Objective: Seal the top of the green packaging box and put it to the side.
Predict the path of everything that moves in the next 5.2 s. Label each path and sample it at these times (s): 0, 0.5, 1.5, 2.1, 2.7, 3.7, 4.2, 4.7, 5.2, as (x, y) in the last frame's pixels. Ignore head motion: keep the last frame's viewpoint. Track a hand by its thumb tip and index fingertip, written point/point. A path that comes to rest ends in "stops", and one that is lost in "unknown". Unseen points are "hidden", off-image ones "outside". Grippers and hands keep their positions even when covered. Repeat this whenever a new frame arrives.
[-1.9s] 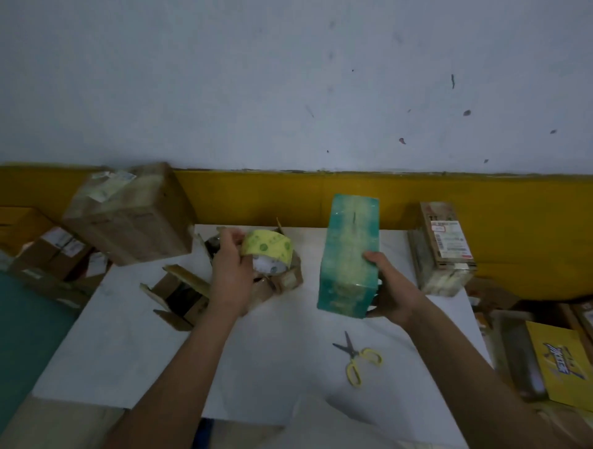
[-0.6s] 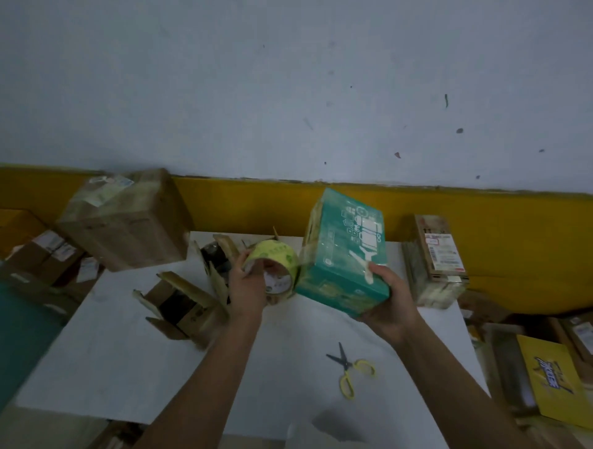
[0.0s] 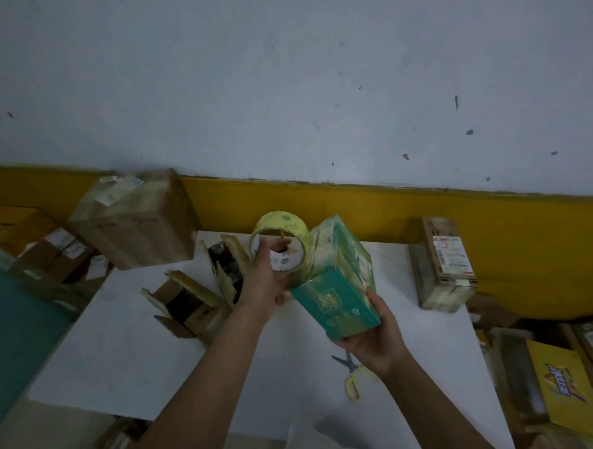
green packaging box: (335, 278) (319, 283) (322, 314) (314, 317) stops
yellow-green tape roll: (281, 242) (285, 259) (286, 360) (279, 377) (310, 374) (330, 373) (330, 378) (329, 378) (322, 385)
yellow-handled scissors: (353, 373) (353, 373) (353, 373) (353, 373) (377, 364) (378, 359) (354, 371) (350, 365) (351, 375)
left hand: (266, 229)/(291, 245) (269, 250)/(292, 262) (287, 389)/(279, 350) (291, 365)/(283, 377) (315, 366)/(320, 371) (336, 361)/(332, 348) (337, 366)/(332, 350) (338, 361)/(338, 361) (334, 370)/(333, 371)
right hand: (359, 289)/(338, 286) (339, 263)/(323, 284) (334, 328)/(327, 330) (336, 344)/(335, 342) (373, 373)/(386, 380) (366, 367)/(380, 369) (345, 374)/(362, 382) (347, 369)/(367, 380) (352, 381)/(361, 379)

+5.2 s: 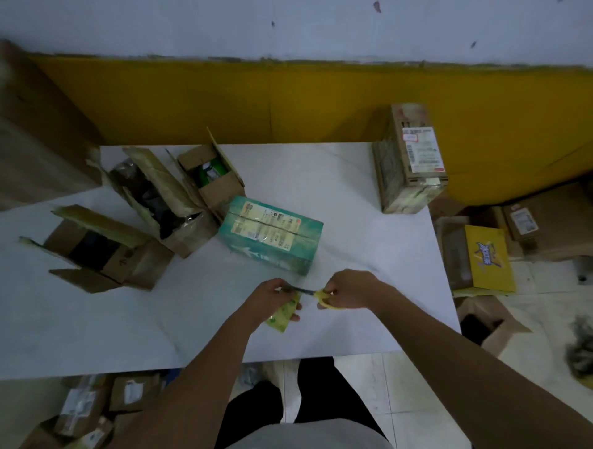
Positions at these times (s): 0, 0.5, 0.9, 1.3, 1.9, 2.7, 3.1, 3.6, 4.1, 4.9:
green packaging box: (271, 234) (271, 234) (271, 234) (271, 234) (271, 234) (271, 234) (271, 234) (271, 237) (271, 238) (297, 185)
yellow-green tape roll: (284, 311) (239, 325) (221, 333) (164, 383) (150, 400) (154, 391) hidden hidden hidden hidden
yellow-handled scissors: (314, 294) (336, 309) (320, 289) stops
left hand: (296, 294)/(295, 295) (251, 305)/(252, 310) (225, 313)/(228, 309) (168, 355)/(171, 355) (145, 375)/(146, 373) (137, 355)/(156, 365) (138, 360)/(114, 380) (230, 274)/(233, 244) (260, 254)/(258, 225) (279, 179)/(298, 178)
right hand: (315, 302)/(325, 297) (330, 321)/(355, 318) (328, 287)/(329, 289) (167, 344)/(173, 344) (146, 360)/(147, 364) (173, 387)/(151, 361) (188, 382)/(169, 361) (289, 277)/(293, 246) (292, 260)/(306, 213) (333, 196)/(335, 173)

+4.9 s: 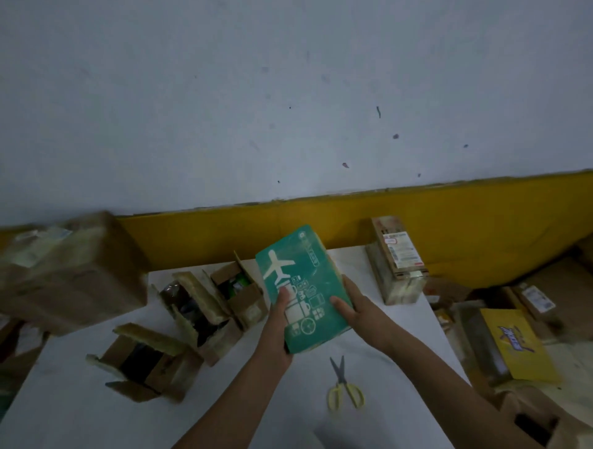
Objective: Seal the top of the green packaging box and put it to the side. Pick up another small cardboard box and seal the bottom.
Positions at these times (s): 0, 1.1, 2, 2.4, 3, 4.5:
green packaging box: (304, 289) (342, 286) (336, 259) stops
small cardboard box with green item inside: (238, 292) (238, 292) (238, 292) (239, 286) (252, 281) (258, 378)
left hand: (290, 286)/(303, 284) (335, 270)/(333, 263) (320, 257)/(311, 253) (222, 292)/(226, 285) (226, 288)/(198, 275) outside
right hand: (328, 295)/(329, 278) (355, 276)/(351, 275) (346, 251)/(357, 246) (243, 279)/(261, 274) (273, 278)/(271, 296) (180, 435)/(170, 436)

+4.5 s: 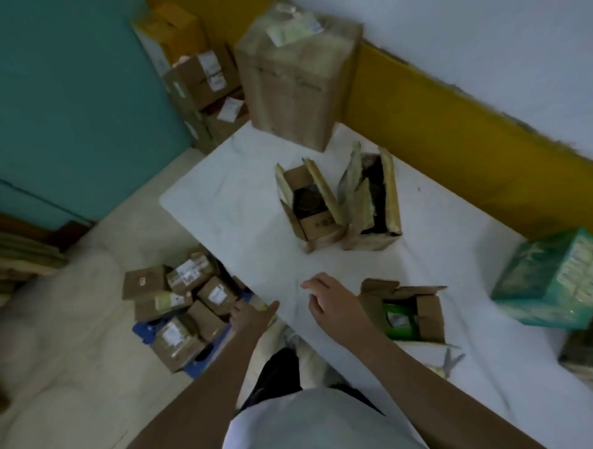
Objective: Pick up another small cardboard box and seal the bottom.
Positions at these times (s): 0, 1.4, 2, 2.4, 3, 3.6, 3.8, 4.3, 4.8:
yellow-green tape roll: (258, 304) (405, 262) (444, 250) (508, 311) (545, 389) (504, 427) (511, 421) (447, 396) (434, 396)
small cardboard box with green item inside: (408, 324) (408, 324) (408, 324) (412, 330) (468, 341) (508, 346) stops
left hand: (279, 298)/(241, 301) (449, 282)/(446, 277) (433, 239)/(452, 220) (410, 308)/(390, 298) (446, 363)/(442, 355) (456, 371)/(442, 367) (494, 436)/(489, 433) (475, 395)/(473, 411) (459, 375)/(464, 396)
right hand: (312, 292)/(303, 284) (451, 280)/(451, 276) (484, 281)/(479, 293) (537, 298)/(537, 308) outside/(564, 367) (527, 428)/(512, 378) (528, 404)/(523, 368) (498, 362)/(486, 349) (454, 374)/(438, 356)

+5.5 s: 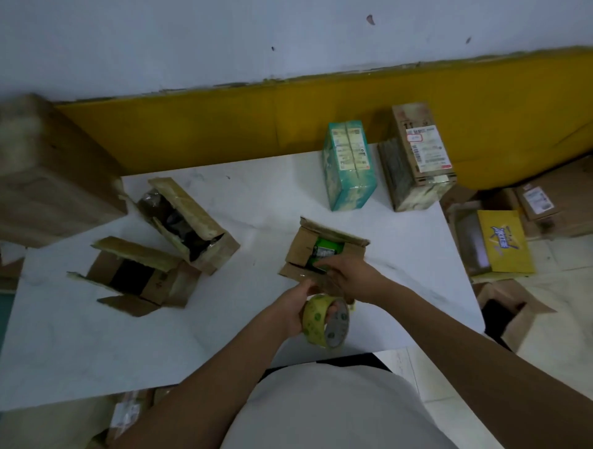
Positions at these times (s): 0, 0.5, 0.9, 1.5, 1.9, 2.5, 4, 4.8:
yellow-green tape roll: (325, 321) (322, 330) (322, 321) (323, 298) (326, 288) (339, 284) (386, 304) (406, 285)
small cardboard box with green item inside: (322, 254) (322, 254) (322, 254) (322, 254) (322, 254) (322, 254) (362, 247) (370, 235)
left hand: (322, 280)/(332, 294) (324, 285)/(333, 290) (320, 288)/(327, 296) (317, 291)/(327, 298) (317, 291)/(327, 295) (328, 288)/(327, 294) (368, 266)/(369, 274) (369, 269)/(360, 255)
right hand: (327, 271)/(317, 267) (319, 298)/(300, 280) (327, 266)/(312, 248) (319, 267)/(316, 268) (319, 271)/(321, 262) (329, 274)/(342, 259) (360, 301)/(350, 308) (361, 273)/(354, 274)

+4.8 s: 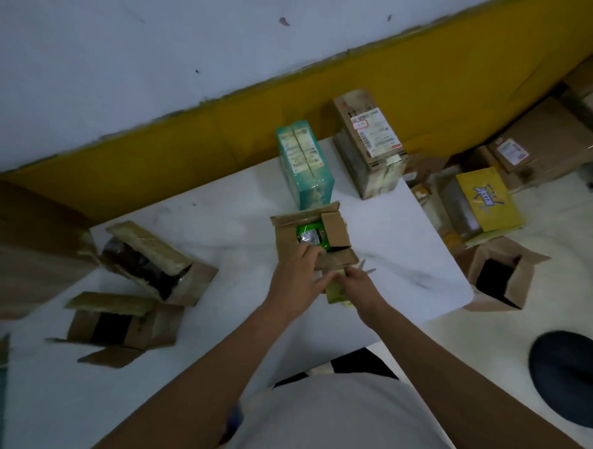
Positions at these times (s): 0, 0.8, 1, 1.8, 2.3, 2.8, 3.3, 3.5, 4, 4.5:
yellow-green tape roll: (337, 289) (336, 273) (339, 286) (291, 258) (291, 258) (291, 258) (291, 258) (278, 245) (267, 250) (260, 248)
yellow-handled scissors: (363, 269) (363, 269) (363, 269) (339, 272) (338, 275) (345, 283) (271, 225) (278, 229) (314, 233) (304, 247)
small cardboard box with green item inside: (313, 239) (301, 246) (301, 256) (285, 246) (272, 231) (270, 230) (265, 233) (268, 233) (268, 224) (268, 224)
left hand: (335, 268)/(324, 255) (315, 244)/(310, 259) (312, 246)/(311, 259) (300, 274)/(276, 257) (284, 254)/(272, 241) (277, 250)/(244, 251) (279, 243)/(274, 260) (302, 252)/(284, 252) (296, 251)/(291, 250) (291, 251)/(288, 249)
right hand: (332, 272)/(326, 275) (322, 270)/(317, 289) (323, 282)/(322, 300) (332, 274)/(346, 280) (350, 282)/(348, 273) (348, 296)/(363, 293) (288, 234)/(286, 218) (293, 238)/(290, 223) (314, 242)/(324, 240) (304, 251)/(318, 253)

